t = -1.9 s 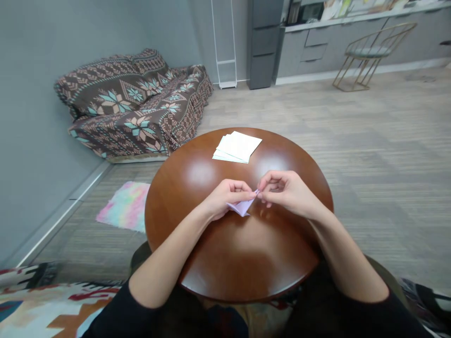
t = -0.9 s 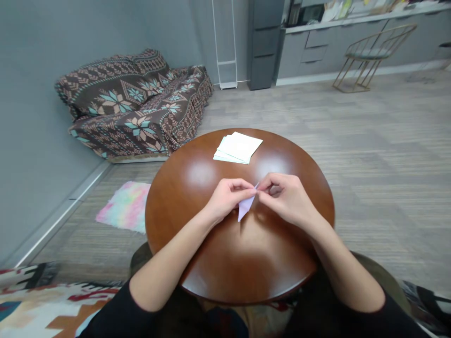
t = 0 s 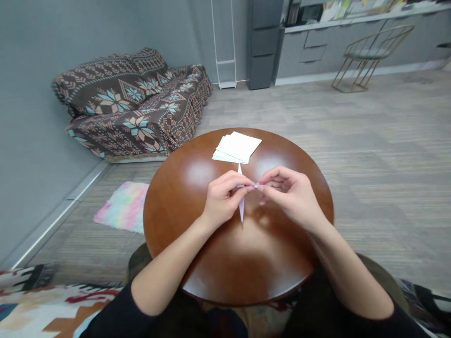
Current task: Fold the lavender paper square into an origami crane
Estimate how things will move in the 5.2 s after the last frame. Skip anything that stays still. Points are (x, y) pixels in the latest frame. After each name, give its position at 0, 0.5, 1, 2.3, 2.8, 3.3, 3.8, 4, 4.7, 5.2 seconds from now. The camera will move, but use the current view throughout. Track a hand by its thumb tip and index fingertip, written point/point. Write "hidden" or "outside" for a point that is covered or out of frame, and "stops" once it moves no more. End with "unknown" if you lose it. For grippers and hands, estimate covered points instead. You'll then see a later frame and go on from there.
lavender paper crane: (242, 197) (242, 177) (244, 199) (242, 198) (244, 195) (245, 195) (244, 195) (245, 196) (243, 195) (243, 170)
left hand: (253, 187)/(256, 188) (252, 190)/(258, 192) (255, 189)/(256, 191) (252, 184)/(249, 186) (250, 179)/(248, 181) (251, 181)/(251, 187) (248, 179)/(246, 181) (250, 181)/(248, 183) (248, 182)/(249, 184) (245, 185)/(253, 186)
right hand: (256, 187)/(261, 186) (256, 193)/(267, 186) (254, 191)/(259, 189) (253, 186)/(252, 187) (252, 183)/(254, 178) (258, 184)/(254, 187) (256, 180)/(258, 183) (256, 183)/(256, 185) (258, 181)/(259, 185) (254, 187)/(259, 189)

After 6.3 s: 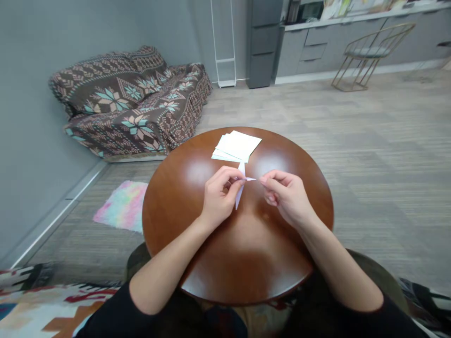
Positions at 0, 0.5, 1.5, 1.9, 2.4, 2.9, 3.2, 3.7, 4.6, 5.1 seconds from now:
lavender paper crane: (241, 187) (245, 193) (251, 199) (250, 198) (250, 196) (249, 197) (252, 194) (250, 193) (256, 180) (256, 175)
left hand: (244, 180)/(246, 182) (249, 179)/(243, 180) (254, 187)/(249, 187) (252, 184)/(247, 188) (251, 185)/(244, 189) (250, 182)/(245, 185) (251, 184)/(247, 189) (248, 185)/(246, 188) (254, 188)/(251, 184) (256, 184)/(250, 183)
right hand: (259, 179)/(264, 186) (249, 187)/(251, 192) (250, 188)/(252, 192) (249, 189)/(250, 193) (249, 190)/(249, 193) (248, 192)/(248, 195) (251, 187)/(252, 192) (253, 187)/(255, 193) (259, 179)/(260, 183) (258, 180)/(256, 182)

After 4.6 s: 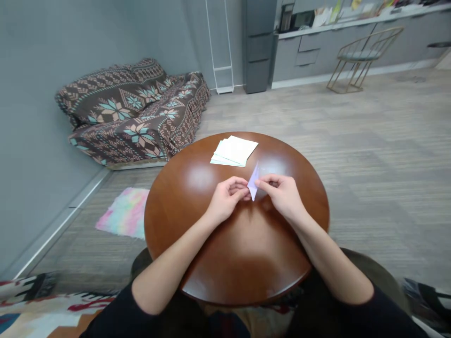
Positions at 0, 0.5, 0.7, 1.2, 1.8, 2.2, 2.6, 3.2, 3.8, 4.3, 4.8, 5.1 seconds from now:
lavender paper crane: (253, 183) (253, 179) (253, 179) (251, 183) (254, 199) (254, 199) (232, 178) (228, 177) (227, 177) (229, 177) stops
left hand: (251, 191)/(248, 187) (252, 187)/(248, 187) (252, 189)/(247, 188) (250, 184)/(249, 188) (252, 200)/(261, 194) (253, 201)/(261, 200) (245, 184)/(235, 174) (243, 182)/(228, 172) (243, 181)/(226, 171) (244, 183)/(227, 173) (248, 187)/(229, 173) (249, 190)/(232, 174)
right hand: (256, 182)/(256, 186) (254, 183)/(253, 185) (255, 184)/(253, 187) (252, 184)/(253, 188) (253, 183)/(256, 188) (266, 171)/(263, 176) (245, 190)/(248, 198) (247, 189)/(250, 189) (252, 188)/(251, 191) (248, 188)/(251, 194) (246, 188)/(249, 194) (246, 190)/(252, 197)

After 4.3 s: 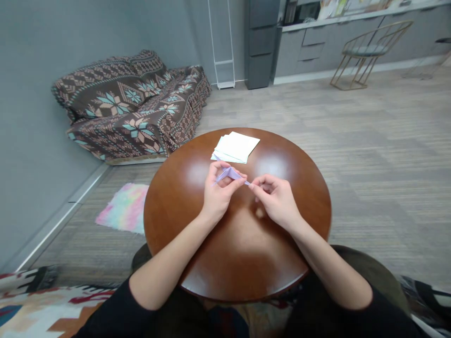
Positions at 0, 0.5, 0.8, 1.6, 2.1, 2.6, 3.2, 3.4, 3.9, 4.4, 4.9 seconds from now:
lavender paper crane: (230, 174) (232, 174) (233, 176) (238, 183) (241, 191) (209, 183) (191, 164) stops
pale green paper sheet: (240, 145) (240, 145) (240, 145) (240, 145) (240, 145) (240, 145) (240, 145) (238, 147) (244, 150) (243, 196) (241, 195)
left hand: (246, 180)/(228, 169) (249, 183)/(230, 169) (251, 187)/(233, 170) (246, 179)/(245, 180) (250, 189)/(246, 190) (213, 178)/(214, 180) (193, 163)/(196, 161) (180, 162)/(182, 149) (234, 178)/(234, 166) (230, 203)/(239, 191) (236, 200)/(236, 182)
right hand: (249, 185)/(252, 191) (248, 185)/(250, 191) (247, 187)/(253, 194) (255, 180)/(258, 186) (251, 184)/(253, 189) (243, 188)/(243, 194) (241, 160)/(243, 162) (242, 161)/(244, 164) (253, 159)/(252, 161) (248, 200)/(252, 205) (256, 174)/(257, 178)

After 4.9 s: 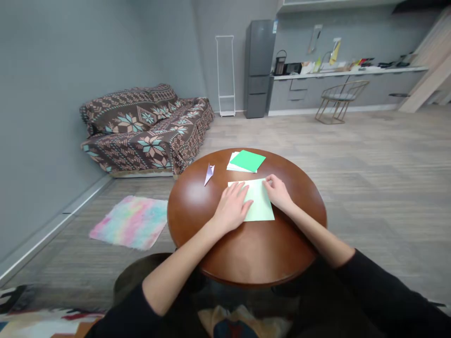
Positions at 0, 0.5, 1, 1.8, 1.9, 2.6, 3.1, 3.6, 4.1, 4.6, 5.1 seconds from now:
left hand: (250, 201)/(249, 187) (256, 208)/(253, 189) (245, 194)/(250, 193) (247, 200)/(252, 193) (247, 199)/(251, 190) (251, 206)/(249, 190) (253, 209)/(250, 190) (246, 210)/(249, 189) (249, 210)/(250, 189) (249, 210)/(249, 189) (252, 207)/(249, 189)
right hand: (265, 182)/(266, 185) (262, 189)/(262, 185) (267, 188)/(271, 192) (261, 202)/(253, 190) (265, 203)/(253, 193) (259, 210)/(249, 196) stops

